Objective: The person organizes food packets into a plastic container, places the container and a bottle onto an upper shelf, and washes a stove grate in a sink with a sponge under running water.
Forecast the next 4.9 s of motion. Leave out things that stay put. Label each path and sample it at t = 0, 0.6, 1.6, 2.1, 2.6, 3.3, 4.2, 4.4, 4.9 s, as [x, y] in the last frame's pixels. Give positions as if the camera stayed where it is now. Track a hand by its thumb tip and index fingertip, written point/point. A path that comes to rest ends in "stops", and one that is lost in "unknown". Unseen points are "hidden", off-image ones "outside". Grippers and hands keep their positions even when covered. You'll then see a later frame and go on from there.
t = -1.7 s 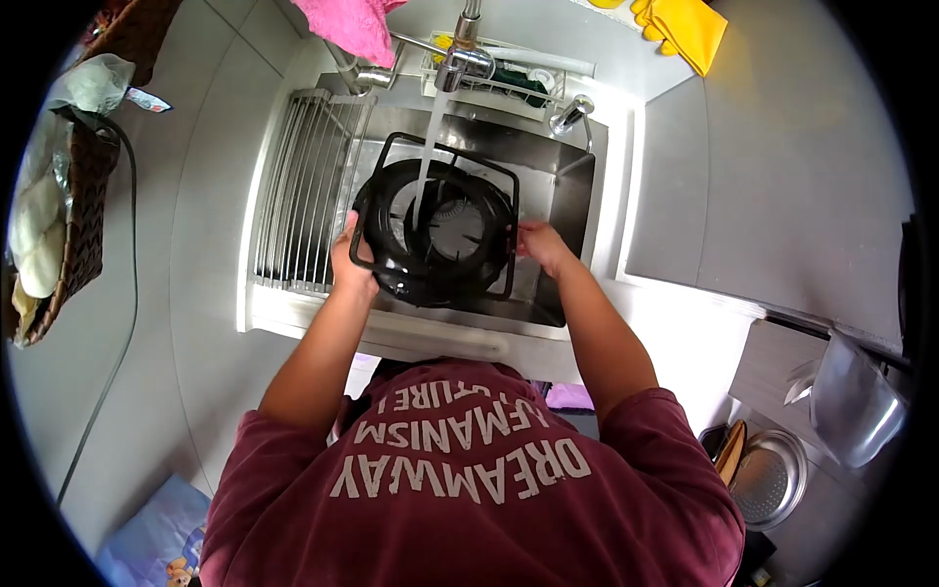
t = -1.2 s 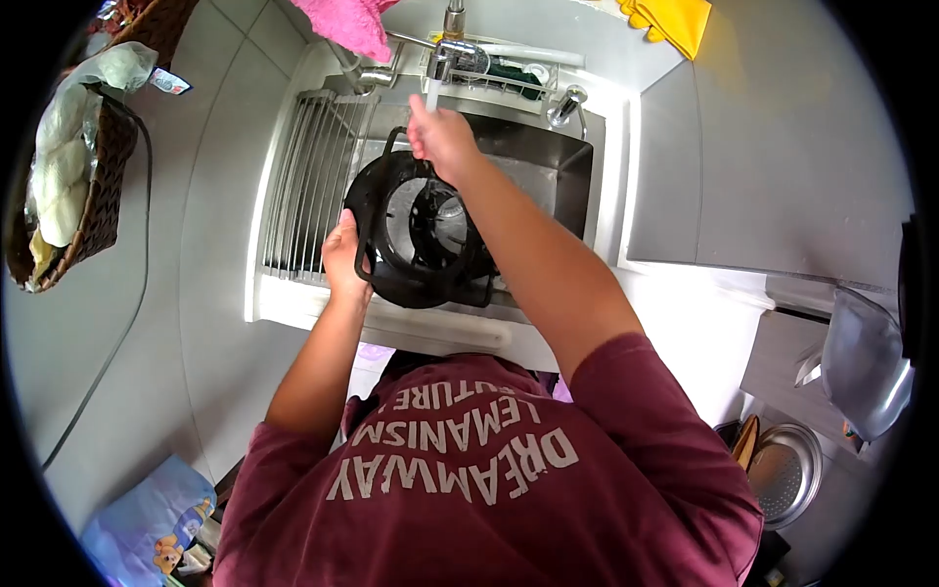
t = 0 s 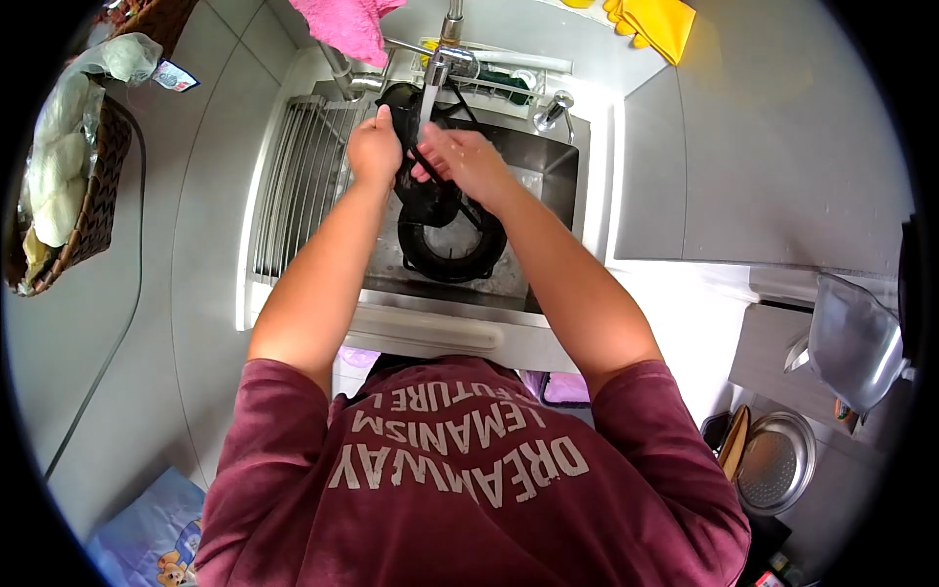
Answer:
black round stove grate with square wire base: [423, 151] [416, 147] [435, 162] [421, 170] [417, 167] [411, 171] [410, 153] [407, 163] [421, 150]
left hand: [385, 108]/[392, 133] [351, 123]/[367, 141] [370, 125]/[383, 160] [357, 143]/[364, 180] [398, 128]/[390, 158] [408, 125]/[395, 142] [363, 166]/[361, 200] [345, 156]/[353, 195] [357, 175]/[369, 169]
right hand: [417, 142]/[417, 154] [427, 135]/[443, 128] [455, 97]/[455, 108] [439, 102]/[465, 124] [408, 126]/[432, 133] [407, 133]/[421, 133] [459, 157]/[442, 173] [451, 146]/[407, 168] [488, 144]/[484, 142]

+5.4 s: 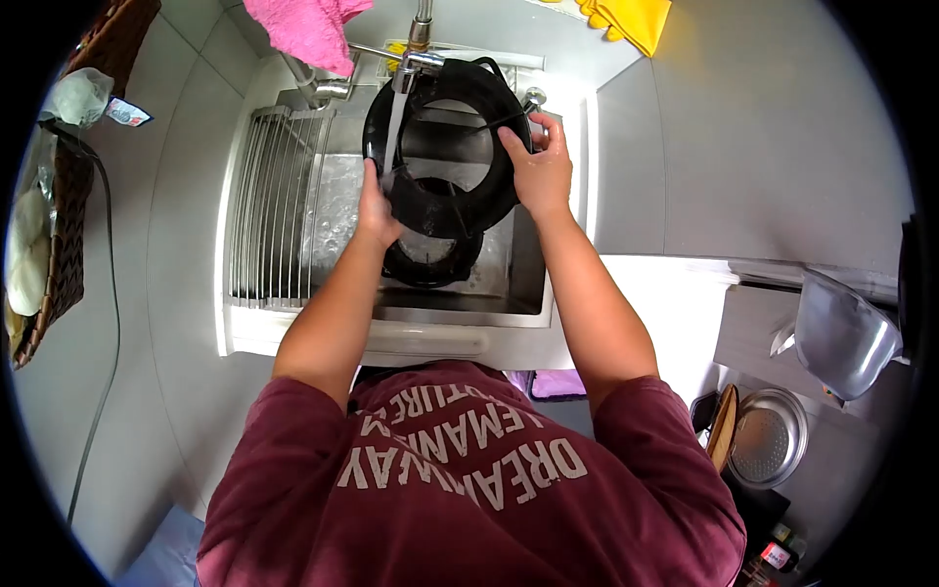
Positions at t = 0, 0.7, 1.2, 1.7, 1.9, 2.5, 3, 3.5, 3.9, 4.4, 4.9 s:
black round stove grate with square wire base: [448, 148] [364, 201] [369, 209] [367, 204] [367, 202] [370, 202] [364, 202] [388, 210] [422, 205] [428, 229] [435, 217]
left hand: [362, 160]/[406, 167] [310, 207]/[320, 212] [327, 216]/[327, 223] [331, 214]/[329, 222] [329, 212]/[328, 221] [325, 213]/[326, 222] [314, 216]/[322, 224] [313, 218]/[339, 226] [329, 197]/[367, 210] [358, 206]/[375, 232] [349, 219]/[366, 240]
right hand: [502, 134]/[529, 126] [416, 165]/[425, 152] [338, 126]/[343, 112] [338, 125]/[337, 113] [374, 134]/[371, 138] [455, 159]/[450, 165] [457, 162]/[458, 159] [463, 163]/[443, 185] [489, 195]/[485, 199] [489, 216]/[483, 227] [504, 214]/[494, 223]

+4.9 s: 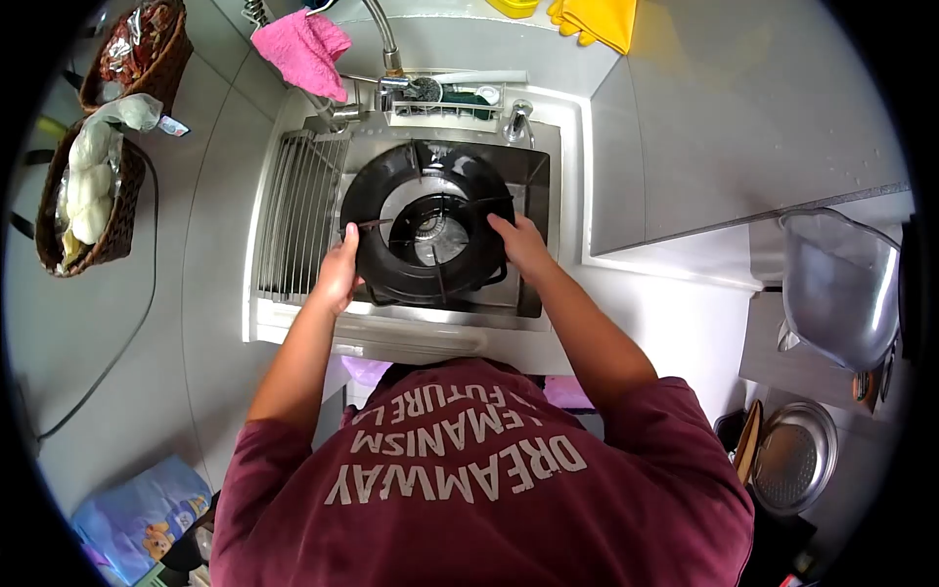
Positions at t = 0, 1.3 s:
black round stove grate with square wire base: [427, 220] [621, 442]
left hand: [352, 222]/[370, 241] [608, 390]/[597, 398]
right hand: [489, 215]/[483, 225] [643, 481]/[637, 468]

